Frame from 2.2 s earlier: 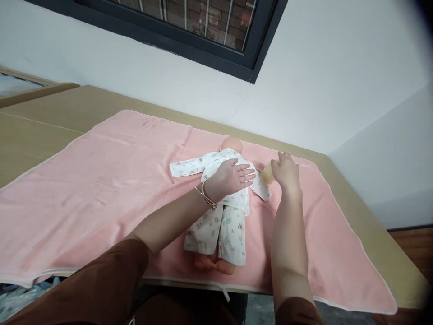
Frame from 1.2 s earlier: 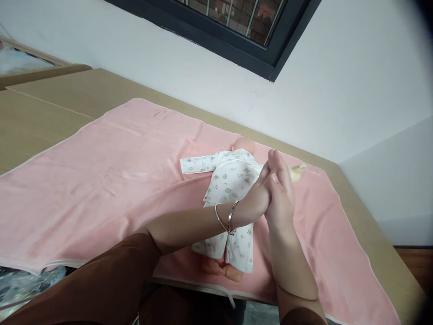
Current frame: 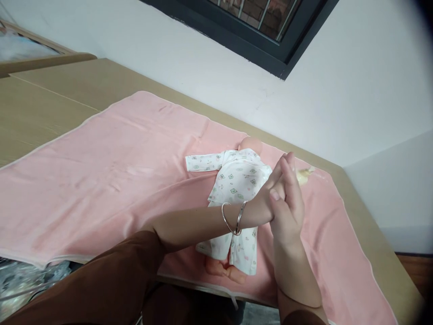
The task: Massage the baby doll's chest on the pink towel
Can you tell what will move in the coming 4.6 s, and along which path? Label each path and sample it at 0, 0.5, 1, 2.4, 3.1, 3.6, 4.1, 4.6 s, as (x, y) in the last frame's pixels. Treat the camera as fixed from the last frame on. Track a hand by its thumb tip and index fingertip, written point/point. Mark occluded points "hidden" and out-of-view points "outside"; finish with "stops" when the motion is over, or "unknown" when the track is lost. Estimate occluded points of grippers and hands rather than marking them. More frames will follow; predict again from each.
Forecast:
left hand: (291, 178)/(297, 162) (296, 176)/(291, 158) (240, 149)/(245, 154) (257, 164)/(258, 156) (246, 162)/(247, 154) (248, 163)/(249, 156) (247, 164)/(247, 156) (248, 164)/(247, 163)
right hand: (274, 191)/(285, 159) (301, 177)/(306, 152) (244, 170)/(240, 160) (251, 164)/(250, 153) (253, 164)/(256, 158) (254, 165)/(253, 157) (255, 165)/(254, 159) (256, 166)/(253, 166)

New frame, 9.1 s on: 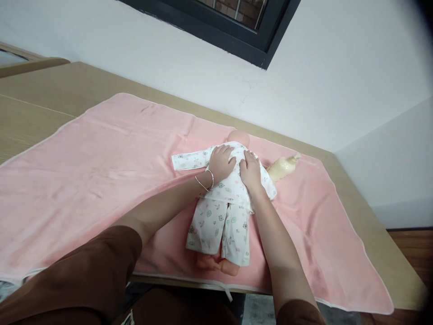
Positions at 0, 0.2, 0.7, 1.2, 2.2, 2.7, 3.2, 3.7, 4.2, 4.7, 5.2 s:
right hand: (244, 161)/(243, 151) (244, 161)/(242, 151) (241, 160)/(243, 151) (242, 160)/(242, 155) (242, 160)/(242, 153) (244, 161)/(240, 160) (242, 160)/(244, 151) (243, 157)/(247, 146) (238, 160)/(240, 147) (234, 162)/(236, 148) (235, 160)/(240, 149)

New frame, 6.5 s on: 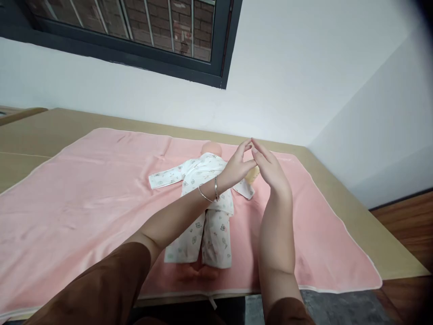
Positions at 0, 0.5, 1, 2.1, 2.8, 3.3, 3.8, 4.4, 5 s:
left hand: (257, 158)/(255, 140) (247, 149)/(254, 154) (234, 154)/(244, 159) (214, 148)/(236, 148) (224, 172)/(234, 166) (194, 146)/(217, 150) (192, 145)/(200, 146) (199, 155)/(206, 160) (199, 157)/(208, 162)
right hand: (253, 149)/(250, 138) (258, 159)/(253, 149) (254, 159)/(248, 160) (187, 192)/(205, 155) (192, 194)/(199, 149) (168, 205)/(177, 163) (193, 174)/(193, 168) (205, 175)/(208, 163) (208, 172)/(210, 162)

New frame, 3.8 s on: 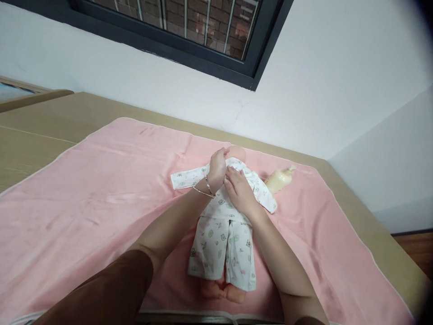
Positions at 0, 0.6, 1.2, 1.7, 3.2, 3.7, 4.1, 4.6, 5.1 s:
left hand: (222, 148)/(230, 150) (227, 159)/(232, 165) (227, 161)/(234, 167) (230, 167)/(233, 164) (233, 173)/(230, 164) (233, 172)/(232, 164) (233, 172)/(231, 172) (233, 172)/(232, 165) (232, 172)/(229, 169)
right hand: (224, 180)/(221, 172) (231, 181)/(234, 168) (234, 178)/(236, 167) (240, 172)/(236, 167) (239, 171)/(237, 167) (240, 171)/(239, 165) (242, 173)/(239, 175) (240, 172)/(239, 165) (242, 172)/(240, 171)

